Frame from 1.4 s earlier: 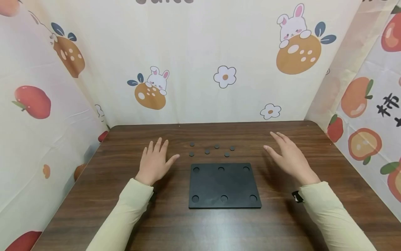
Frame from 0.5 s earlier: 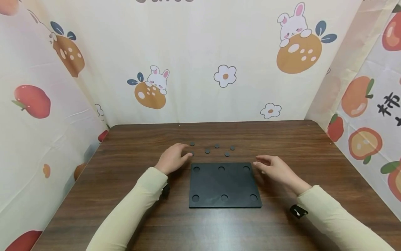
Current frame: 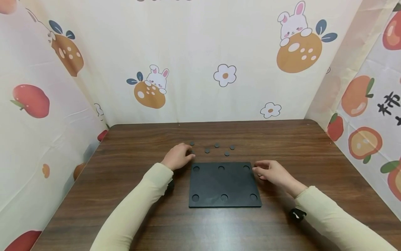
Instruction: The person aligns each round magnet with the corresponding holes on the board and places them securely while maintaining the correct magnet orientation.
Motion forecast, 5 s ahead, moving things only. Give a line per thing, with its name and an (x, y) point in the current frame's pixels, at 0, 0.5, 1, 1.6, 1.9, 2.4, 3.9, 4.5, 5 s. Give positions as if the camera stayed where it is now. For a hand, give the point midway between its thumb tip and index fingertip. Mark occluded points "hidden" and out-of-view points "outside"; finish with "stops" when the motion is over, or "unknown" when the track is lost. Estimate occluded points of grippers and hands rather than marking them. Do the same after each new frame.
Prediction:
small round dark magnet: (191, 153) (191, 153) (192, 154) (192, 154) (192, 155) (193, 158) (197, 168) stops
left hand: (194, 153) (194, 155) (192, 156) (193, 158) (192, 159) (194, 162) (197, 170) stops

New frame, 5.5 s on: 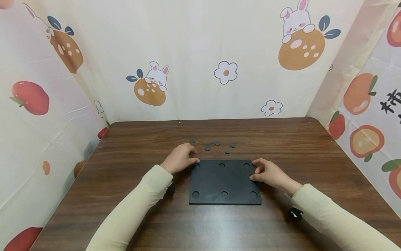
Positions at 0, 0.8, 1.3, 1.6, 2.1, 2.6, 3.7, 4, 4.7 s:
small round dark magnet: (192, 141) (192, 141) (192, 141) (192, 141) (192, 140) (192, 141) (194, 144) (195, 147) (197, 155)
left hand: (198, 159) (194, 142) (193, 138) (192, 139) (192, 141) (192, 142) (194, 148) (195, 150) (198, 158)

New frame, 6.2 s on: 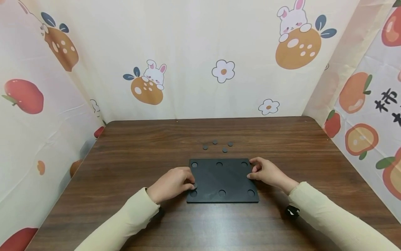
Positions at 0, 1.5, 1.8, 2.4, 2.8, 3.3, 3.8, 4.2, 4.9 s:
small round dark magnet: (195, 185) (194, 193) stops
left hand: (194, 189) (194, 196) (194, 196) (199, 180) (205, 167) (211, 150) (214, 142) (210, 141) (206, 146)

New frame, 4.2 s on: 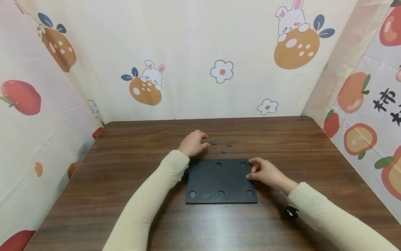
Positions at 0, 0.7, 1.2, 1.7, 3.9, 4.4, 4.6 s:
small round dark magnet: hidden (204, 147) (204, 148) (203, 149) (219, 161) (219, 164) (219, 165)
left hand: (209, 142) (204, 147) (203, 148) (204, 148) (220, 163) (219, 166) (219, 167)

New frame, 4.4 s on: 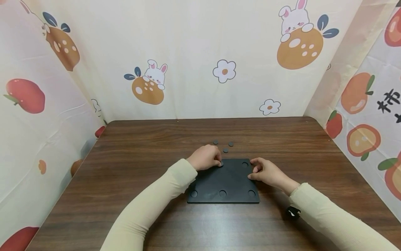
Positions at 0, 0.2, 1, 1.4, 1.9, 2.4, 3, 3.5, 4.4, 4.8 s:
left hand: (221, 166) (221, 167) (221, 167) (221, 167) (221, 167) (219, 163) (203, 162) (195, 166) (193, 174) (193, 175)

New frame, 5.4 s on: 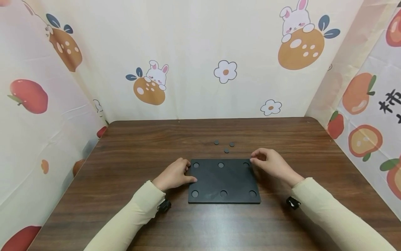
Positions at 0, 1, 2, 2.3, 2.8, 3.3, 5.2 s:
small round dark magnet: (227, 151) (227, 151) (226, 151) (226, 151) (227, 150) (227, 150) (231, 167)
right hand: (252, 159) (231, 143) (226, 151) (225, 152) (226, 152) (227, 152) (232, 171)

